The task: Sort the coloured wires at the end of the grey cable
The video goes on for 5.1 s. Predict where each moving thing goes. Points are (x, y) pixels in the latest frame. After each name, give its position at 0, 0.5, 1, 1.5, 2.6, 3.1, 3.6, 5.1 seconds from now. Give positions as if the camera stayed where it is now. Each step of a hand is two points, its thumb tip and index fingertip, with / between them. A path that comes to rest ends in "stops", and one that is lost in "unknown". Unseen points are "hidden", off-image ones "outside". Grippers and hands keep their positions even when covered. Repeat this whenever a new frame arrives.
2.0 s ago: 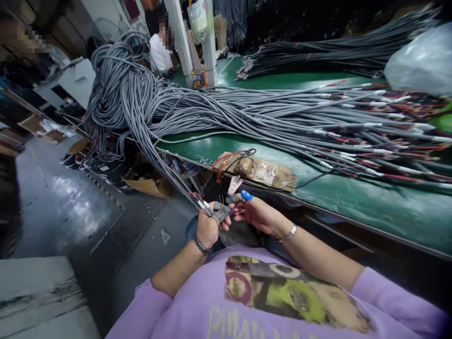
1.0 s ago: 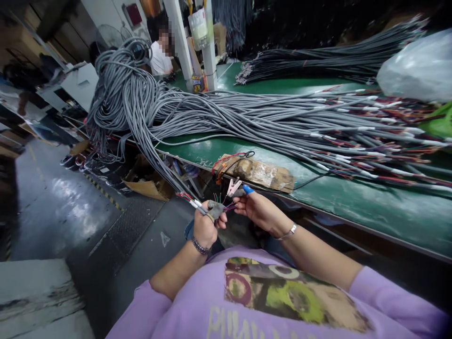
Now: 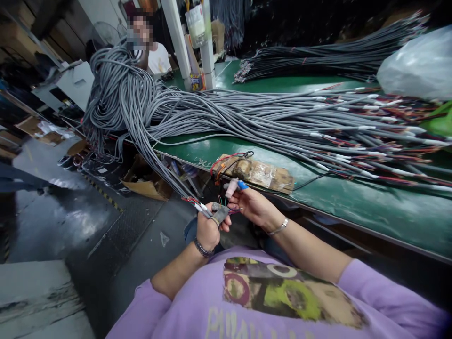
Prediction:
bunch of grey cables with coloured wire ends: (202, 208) (203, 205) (205, 204) (207, 212) (212, 216) (201, 212) (199, 212) (201, 209)
left hand: (227, 207)/(225, 214) (225, 202)/(224, 208) (226, 201)/(225, 209) (230, 212)/(228, 219) (235, 218)/(232, 225) (223, 211)/(223, 217) (220, 209)/(220, 215) (223, 207)/(224, 214)
right hand: (238, 182)/(231, 189) (235, 183)/(230, 190) (237, 176)/(229, 186) (233, 201)/(233, 207) (227, 209)/(233, 214) (228, 208)/(232, 212) (232, 202)/(238, 208) (239, 186)/(233, 197)

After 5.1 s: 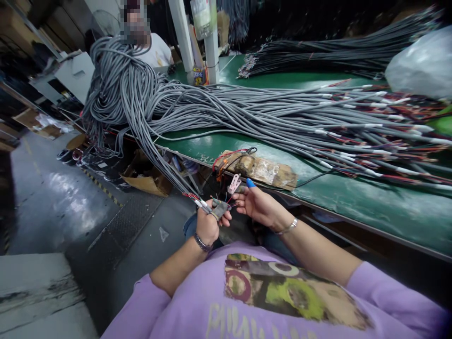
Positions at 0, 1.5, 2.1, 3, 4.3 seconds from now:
left hand: (225, 202)/(226, 209) (233, 208)/(230, 217) (229, 197)/(227, 204) (228, 203)/(228, 211) (221, 202)/(223, 206)
right hand: (241, 182)/(234, 193) (232, 201)/(238, 205) (242, 178)/(233, 190) (239, 207)/(236, 205) (229, 203)/(235, 207)

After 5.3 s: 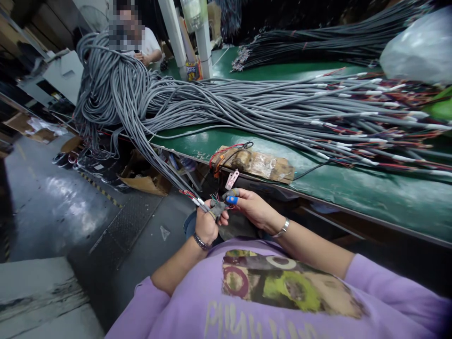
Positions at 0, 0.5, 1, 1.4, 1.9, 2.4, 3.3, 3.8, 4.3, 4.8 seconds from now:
left hand: (223, 203)/(223, 209) (224, 202)/(224, 210) (225, 203)/(224, 209) (221, 202)/(221, 207) (225, 195)/(224, 201) (227, 197)/(225, 203) (224, 194)/(224, 202) (225, 192)/(225, 199) (221, 199)/(222, 204) (231, 204)/(229, 211)
right hand: (227, 199)/(229, 200) (228, 199)/(233, 203) (228, 199)/(231, 203) (236, 188)/(236, 193) (237, 170)/(229, 180) (238, 171)/(230, 180) (233, 176)/(230, 184) (234, 173)/(230, 178) (238, 174)/(229, 186) (225, 200)/(228, 201)

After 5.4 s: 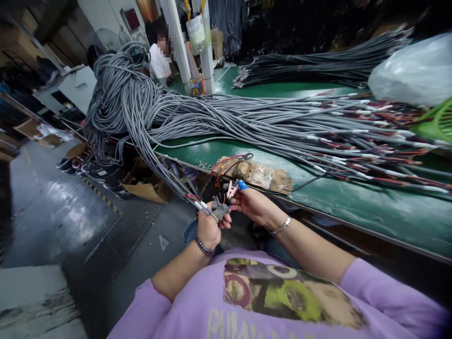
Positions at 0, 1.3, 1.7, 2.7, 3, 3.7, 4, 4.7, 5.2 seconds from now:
bunch of grey cables with coloured wire ends: (202, 206) (202, 203) (205, 199) (202, 209) (203, 213) (206, 215) (205, 215) (201, 205) (204, 203)
right hand: (236, 181)/(231, 191) (235, 185)/(231, 193) (237, 183)/(230, 190) (247, 181)/(233, 193) (242, 185)/(233, 196) (229, 210)/(233, 212) (228, 209)/(232, 213) (233, 187)/(231, 195) (237, 180)/(231, 190)

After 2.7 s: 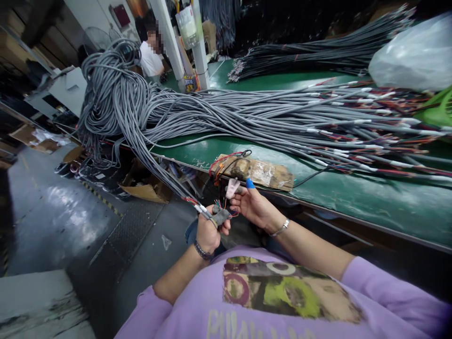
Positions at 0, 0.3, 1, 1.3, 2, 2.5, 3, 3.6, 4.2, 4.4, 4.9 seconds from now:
bunch of grey cables with coloured wire ends: (201, 210) (203, 215) (206, 217) (205, 217) (200, 207) (203, 204) (201, 210) (208, 211) (213, 217) (204, 215) (205, 216)
left hand: (227, 210)/(226, 216) (225, 208)/(225, 214) (229, 212)/(227, 220) (227, 212)/(226, 220) (224, 204)/(224, 210) (226, 203)/(224, 210) (225, 208)/(223, 216) (231, 212)/(230, 220) (237, 217)/(234, 224) (227, 212)/(230, 217) (228, 213)/(228, 219)
right hand: (246, 179)/(233, 192) (241, 183)/(233, 195) (228, 210)/(233, 212) (227, 210)/(232, 213) (232, 186)/(230, 195) (236, 179)/(230, 189) (236, 186)/(229, 200) (236, 200)/(235, 207) (229, 207)/(236, 214) (235, 197)/(244, 208) (229, 210)/(232, 212)

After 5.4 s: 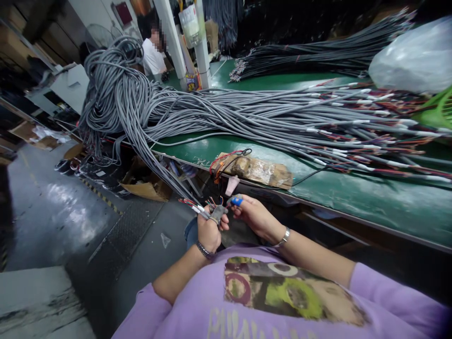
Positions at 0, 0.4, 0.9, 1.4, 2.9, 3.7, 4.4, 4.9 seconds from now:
bunch of grey cables with coloured wire ends: (200, 210) (204, 211) (202, 212) (203, 212) (204, 209) (198, 203) (202, 199) (200, 209)
right hand: (232, 199)/(234, 204) (229, 202)/(231, 205) (232, 199)/(239, 204) (228, 203)/(235, 207) (227, 203)/(231, 205) (238, 181)/(232, 189) (238, 177)/(230, 186) (233, 185)/(230, 190)

